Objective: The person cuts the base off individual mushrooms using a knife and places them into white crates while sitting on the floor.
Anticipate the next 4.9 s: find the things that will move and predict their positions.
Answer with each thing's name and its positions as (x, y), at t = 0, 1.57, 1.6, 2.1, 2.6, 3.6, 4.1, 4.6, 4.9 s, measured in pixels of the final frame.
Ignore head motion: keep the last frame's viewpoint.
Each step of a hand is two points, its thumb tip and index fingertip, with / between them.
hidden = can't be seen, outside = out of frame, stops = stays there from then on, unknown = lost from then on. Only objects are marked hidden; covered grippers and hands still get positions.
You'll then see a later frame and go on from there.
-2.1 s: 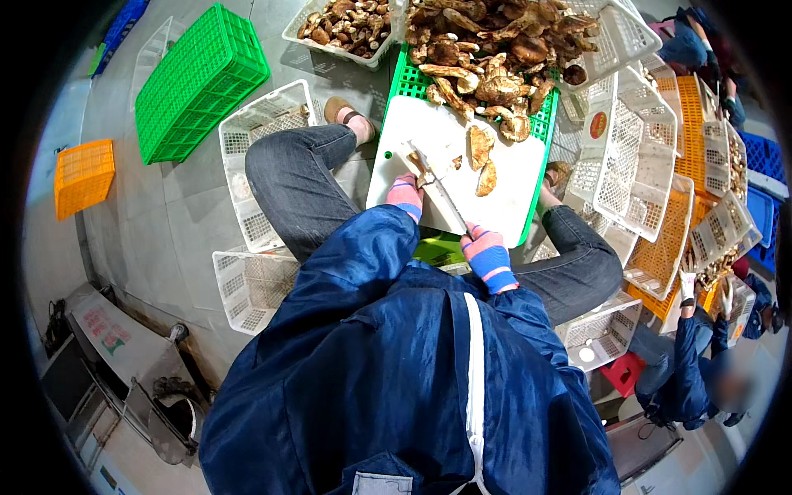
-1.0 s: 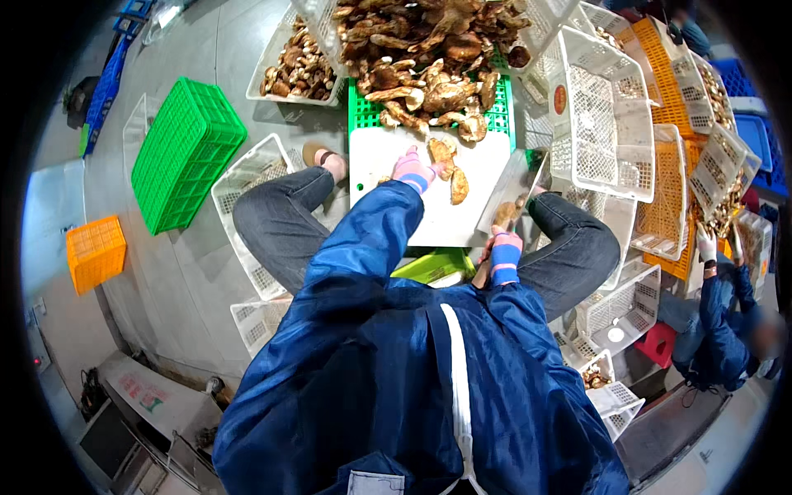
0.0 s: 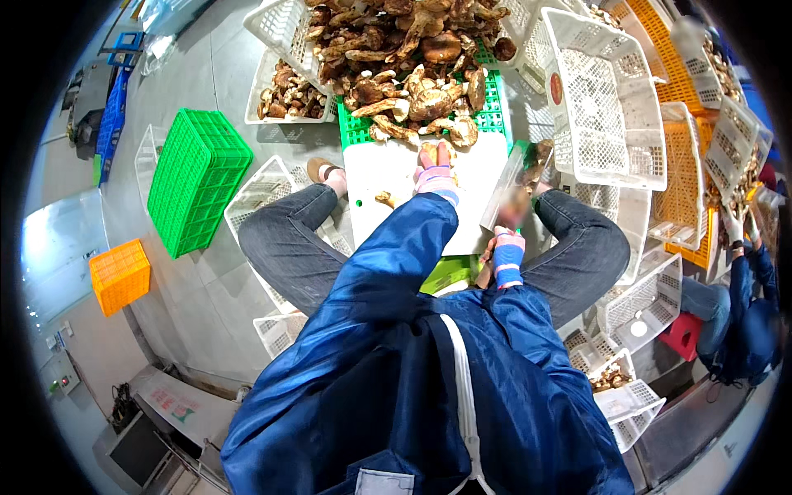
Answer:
steel cleaver with wooden handle: (510, 192) (516, 189) (517, 189) (513, 190) (495, 183) (509, 174) (487, 177) (512, 185) (494, 168)
small mushroom piece: (385, 199) (385, 199) (385, 199) (385, 199) (452, 173) hidden hidden hidden hidden
curved mushroom with pale cap: (455, 129) (455, 129) (455, 129) (455, 129) (455, 129) (455, 129) (442, 142) (414, 209) (421, 198)
left hand: (464, 191)/(438, 144) (373, 138)/(377, 123) (402, 142)/(411, 129) (408, 163)/(409, 148) (435, 191)/(435, 177) (528, 195)/(534, 195) (432, 137)/(436, 131) (399, 208)/(405, 195) (429, 217)/(413, 201)
right hand: (498, 227)/(495, 238) (503, 221)/(499, 232) (502, 221)/(498, 232) (498, 222)/(495, 232) (481, 214)/(477, 217) (479, 211)/(474, 217) (470, 206)/(461, 213) (494, 218)/(492, 223) (481, 229)/(483, 229)

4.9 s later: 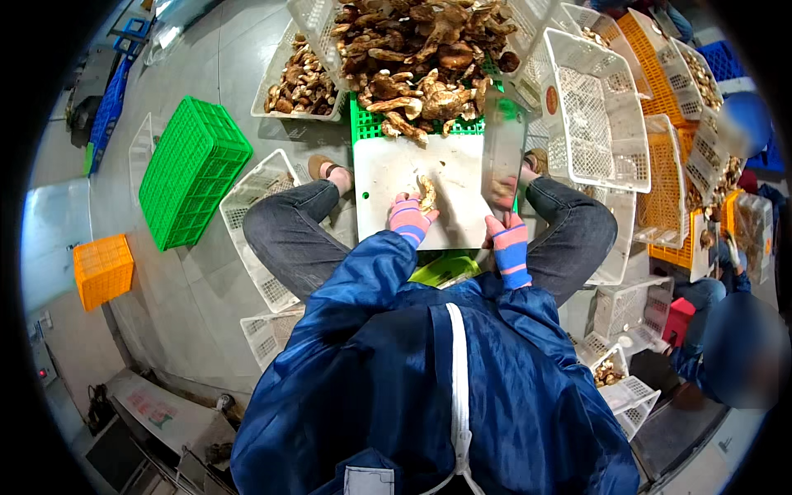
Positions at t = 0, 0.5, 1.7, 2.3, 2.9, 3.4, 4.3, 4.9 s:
steel cleaver with wooden handle: (502, 161) (435, 187) (438, 184) (448, 181) (435, 192) (439, 196) (458, 214) (440, 199)
curved mushroom with pale cap: (426, 194) (413, 190) (423, 199) (404, 182) (420, 203) (424, 199) (422, 198) (414, 193)
left hand: (433, 213)/(418, 196) (413, 199)/(398, 171) (408, 187)/(428, 188) (411, 195)/(401, 161) (418, 207)/(406, 203) (425, 202)/(418, 201) (427, 204)/(417, 201) (415, 207)/(415, 196)
right hand: (489, 217)/(491, 218) (462, 230)/(465, 220) (458, 229)/(467, 229) (463, 220)/(472, 224) (452, 228)/(462, 228) (465, 242)/(476, 238) (483, 262)/(486, 258) (462, 236)/(468, 238)

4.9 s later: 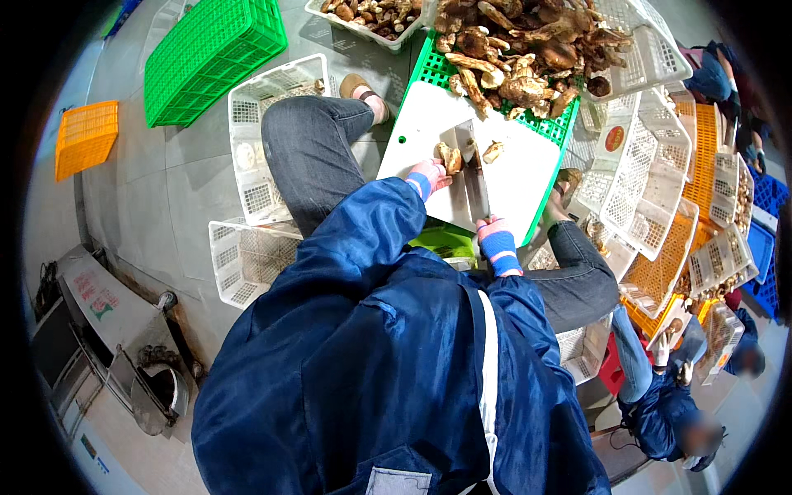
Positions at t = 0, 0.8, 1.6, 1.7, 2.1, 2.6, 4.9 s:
steel cleaver with wooden handle: (473, 176) (471, 181) (444, 172) (450, 173) (542, 184) (538, 189) (535, 177)
curved mushroom with pale cap: (449, 158) (450, 157) (445, 154) (451, 155) (458, 142) (452, 130) (570, 279)
left hand: (444, 171)/(446, 160) (454, 176)/(447, 168) (435, 174)/(428, 169) (435, 164)/(430, 153) (456, 142)/(458, 122) (449, 140)/(453, 130) (573, 279)/(575, 276)
right hand: (480, 221)/(483, 224) (499, 232)/(503, 223) (477, 214)/(479, 202) (481, 220)/(484, 213) (525, 219)/(520, 222) (520, 215)/(516, 218) (505, 202)/(499, 205)

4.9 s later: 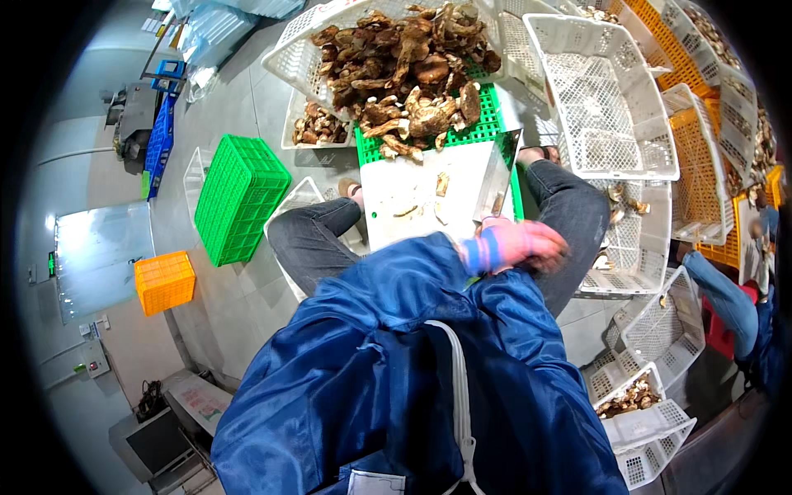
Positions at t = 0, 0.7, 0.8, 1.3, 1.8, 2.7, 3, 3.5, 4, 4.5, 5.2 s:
thin pale mushroom sliver: (441, 213) hidden hidden hidden (429, 212) (273, 225) (271, 226) hidden hidden hidden hidden
long-stemmed brown mushroom: (401, 147) (401, 147) (401, 147) (401, 147) (401, 147) (401, 147) (401, 147) (401, 147) (409, 152) (391, 132) (429, 206)
left hand: (548, 255)/(555, 250) (453, 211)/(445, 199) (448, 208)/(441, 200) (452, 175)/(444, 170) (432, 189)/(441, 168) (266, 208)/(274, 198) (267, 213)/(275, 209) (330, 134)/(327, 126) (398, 149)/(403, 144) (391, 141)/(392, 127) (431, 199)/(427, 197)
right hand: (482, 219)/(479, 225) (491, 221)/(487, 221) (490, 221)/(487, 223) (491, 216)/(490, 223) (496, 214)/(494, 223) (494, 216)/(490, 222) (494, 214)/(491, 222) (500, 215)/(497, 222) (494, 218)/(491, 222) stops

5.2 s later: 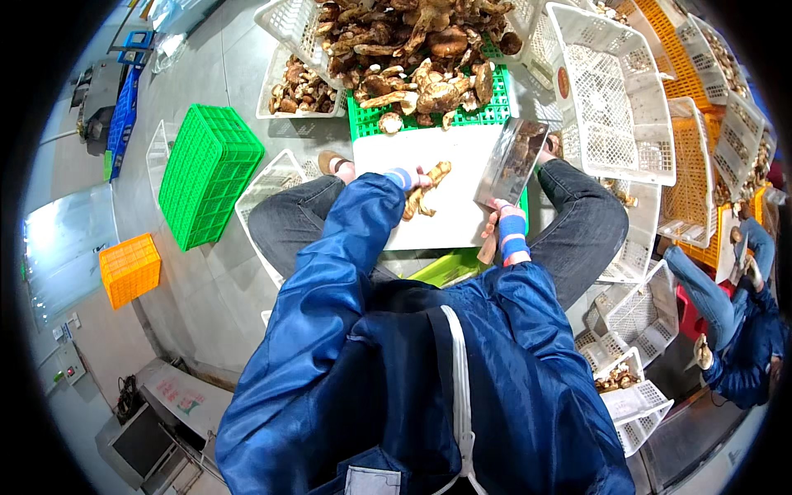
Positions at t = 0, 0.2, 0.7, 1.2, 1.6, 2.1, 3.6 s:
steel cleaver with wooden handle: (510, 167) (511, 168) (511, 167) (510, 166) (511, 166) (503, 170) (470, 174)
long-stemmed brown mushroom: (427, 187) (423, 185) (430, 185) (424, 173) (420, 186) (422, 181) (678, 161)
left hand: (430, 180)/(424, 177) (404, 175)/(398, 171) (419, 205)/(415, 190) (405, 205)/(425, 193) (390, 205)/(426, 203) (398, 207)/(434, 201) (282, 141)/(291, 122)
right hand: (498, 199)/(492, 204) (499, 200)/(495, 207) (499, 198)/(496, 206) (500, 197)/(497, 205) (500, 195)/(497, 205) (486, 199)/(482, 206) (665, 201)/(657, 189)

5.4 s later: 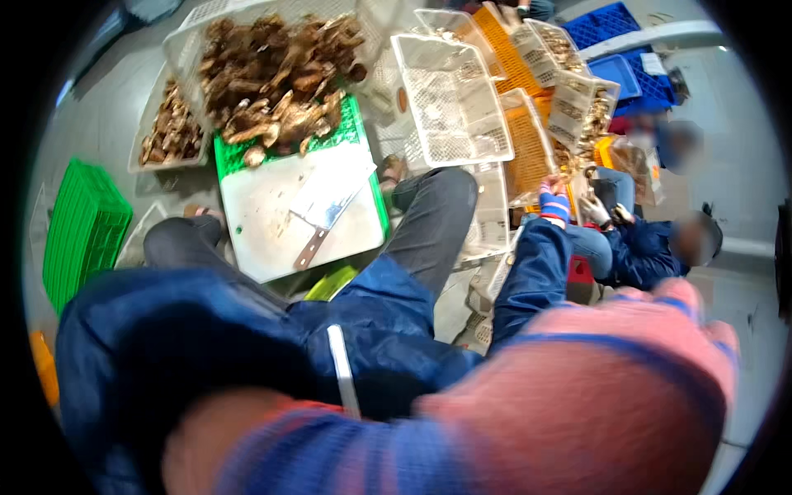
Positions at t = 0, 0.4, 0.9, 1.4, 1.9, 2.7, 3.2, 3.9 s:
long-stemmed brown mushroom: (557, 177) (592, 160) (579, 146) (547, 118) (531, 109) (511, 112) (522, 94) (519, 82)
left hand: (585, 488)/(596, 356) (163, 123)/(171, 105) (145, 184)/(145, 175) (135, 201)/(133, 191) (130, 213)/(127, 203) (129, 213)/(127, 202) (133, 209)/(130, 199) (134, 207)/(132, 197)
right hand: (562, 185)/(563, 180) (584, 176)/(587, 175) (579, 171)/(593, 164) (559, 142)/(562, 135) (535, 123)/(541, 120) (513, 135)/(504, 133) (530, 107)/(521, 104) (533, 95)/(524, 90)

